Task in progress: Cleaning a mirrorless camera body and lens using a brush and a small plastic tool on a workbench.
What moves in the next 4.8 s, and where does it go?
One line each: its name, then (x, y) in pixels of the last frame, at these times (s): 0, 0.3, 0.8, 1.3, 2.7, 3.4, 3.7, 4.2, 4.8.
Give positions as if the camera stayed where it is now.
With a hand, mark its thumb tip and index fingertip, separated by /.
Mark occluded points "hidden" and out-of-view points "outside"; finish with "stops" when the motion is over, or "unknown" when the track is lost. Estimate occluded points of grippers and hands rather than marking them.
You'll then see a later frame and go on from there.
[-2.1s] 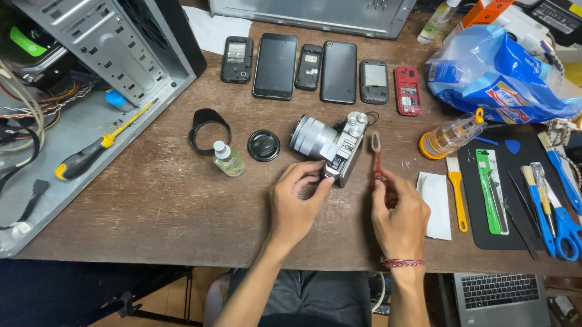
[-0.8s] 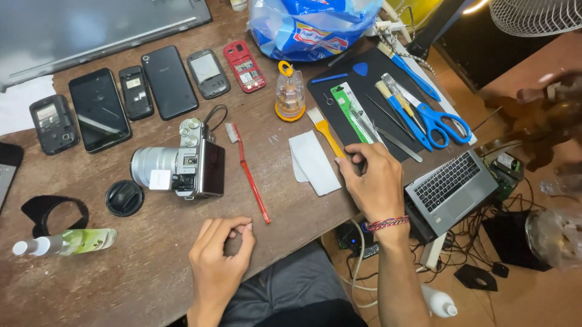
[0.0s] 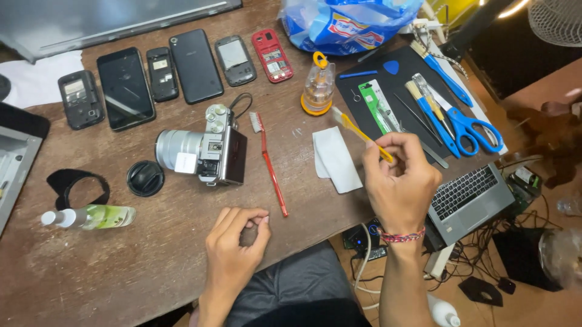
yellow-handled brush: (361, 134) (320, 146) (274, 162) (247, 171) (261, 162) (249, 167) (265, 164) (257, 166) (260, 169)
left hand: (262, 220)/(267, 219) (260, 220)/(263, 218) (220, 207)/(213, 195) (217, 209)/(197, 182) stops
right hand: (374, 142)/(376, 147) (344, 147)/(344, 144) (285, 165)/(294, 161) (249, 174)/(252, 169) (267, 153)/(272, 157) (255, 162)/(256, 165) (276, 160)/(281, 162) (264, 164)/(268, 168) (266, 165)/(270, 164)

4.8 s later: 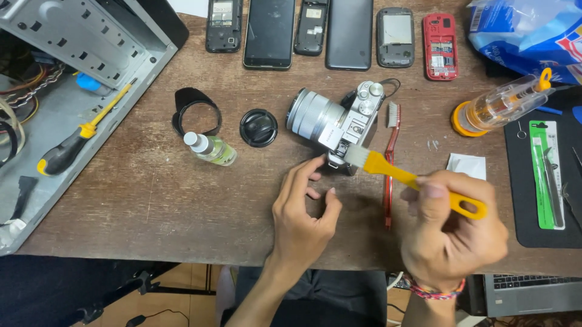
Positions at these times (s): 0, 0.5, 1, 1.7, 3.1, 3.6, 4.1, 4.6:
yellow-handled brush: (412, 180) (421, 169) (420, 169) (408, 162) (388, 171) (398, 175) (423, 162) (397, 143)
right hand: (440, 183)/(427, 180) (453, 162)/(440, 171) (450, 161)/(437, 173) (426, 161)/(418, 168) (402, 166)/(391, 173) (440, 172)/(422, 173) (456, 165)/(437, 161) (418, 136)/(412, 142)

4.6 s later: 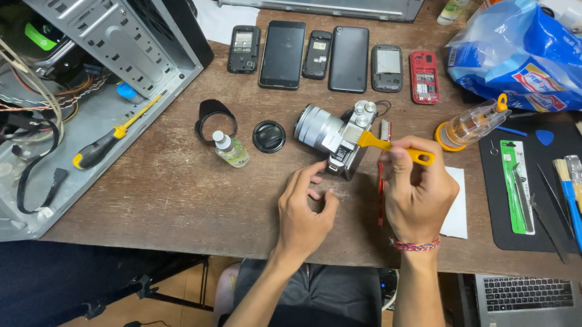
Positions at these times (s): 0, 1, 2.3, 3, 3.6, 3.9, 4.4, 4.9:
yellow-handled brush: (387, 146) (417, 144) (402, 123) (421, 124) (409, 123) (424, 115) (409, 114) (405, 139)
right hand: (402, 140)/(399, 146) (435, 145)/(423, 145) (414, 132)/(404, 123) (442, 123)/(427, 119) (422, 120)/(413, 117) (436, 115)/(429, 112) (418, 112)/(415, 110) (416, 141)/(411, 134)

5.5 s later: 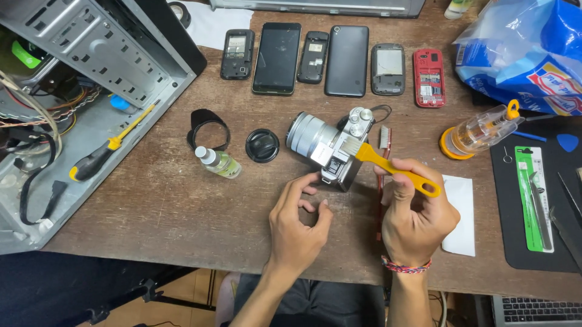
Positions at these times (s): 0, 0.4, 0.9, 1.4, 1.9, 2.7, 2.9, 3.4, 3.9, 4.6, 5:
yellow-handled brush: (389, 166) (400, 166) (378, 181) (376, 185) (400, 188) (383, 185) (388, 188) (393, 185) (408, 187) (405, 190) (403, 205)
right hand: (404, 176)/(398, 164) (422, 172)/(409, 163) (393, 184)/(383, 177) (393, 189)/(381, 180) (422, 184)/(403, 186) (395, 191)/(388, 179) (412, 188)/(394, 184) (410, 193)/(401, 181) (431, 195)/(418, 182) (421, 201)/(412, 187) (419, 214)/(411, 201)

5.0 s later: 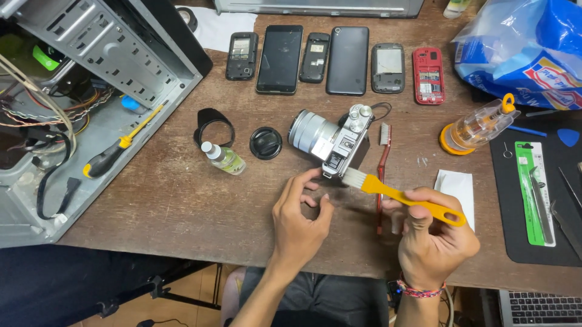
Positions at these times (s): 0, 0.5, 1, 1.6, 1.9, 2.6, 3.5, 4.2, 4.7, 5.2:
yellow-handled brush: (402, 197) (378, 217) (349, 225) (369, 191) (365, 167) (377, 157) (396, 162) (411, 176) (398, 129) (402, 108)
left hand: (325, 197)/(320, 171) (318, 198)/(318, 174) (299, 201)/(302, 176) (301, 202)/(304, 181) (302, 203)/(305, 182) (302, 203)/(306, 186) (302, 203)/(308, 187) (310, 195)/(297, 164) (316, 157)/(279, 145) (318, 155)/(279, 143)
right hand: (416, 205)/(410, 194) (385, 228)/(384, 220) (342, 247)/(353, 232) (379, 201)/(377, 195) (364, 166)/(369, 173) (384, 150)/(383, 156) (423, 156)/(409, 163) (446, 181)/(422, 176) (386, 149)/(375, 156) (320, 187)/(374, 116)

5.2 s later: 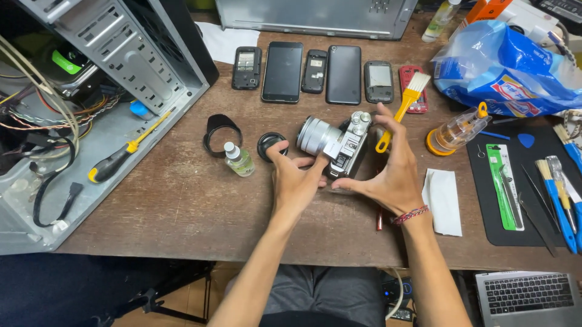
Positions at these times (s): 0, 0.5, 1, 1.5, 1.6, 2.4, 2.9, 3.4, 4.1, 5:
silver mirrorless camera: (338, 144) (338, 145) (340, 147) (344, 161) (346, 162) (352, 165) (349, 167) (349, 169) (353, 169) (348, 167)
yellow-handled brush: (401, 113) (394, 122) (398, 128) (410, 149) (414, 157) (461, 224) (433, 237) (456, 231) (394, 233) (407, 228)
left hand: (326, 156)/(286, 146) (325, 157)/(289, 146) (326, 160)/(289, 150) (331, 145)/(336, 141) (329, 154)/(351, 134) (309, 137)/(355, 137) (310, 141)/(353, 143) (311, 143)/(348, 145) (310, 145)/(348, 150) (309, 142)/(347, 146)
right hand: (330, 183)/(378, 120) (329, 182)/(373, 130) (329, 182)/(381, 136) (327, 200)/(397, 153) (321, 200)/(394, 158) (476, 257)/(453, 235) (465, 276)/(435, 239) (504, 268)/(473, 232) (375, 229)/(378, 245) (382, 200)/(414, 222)

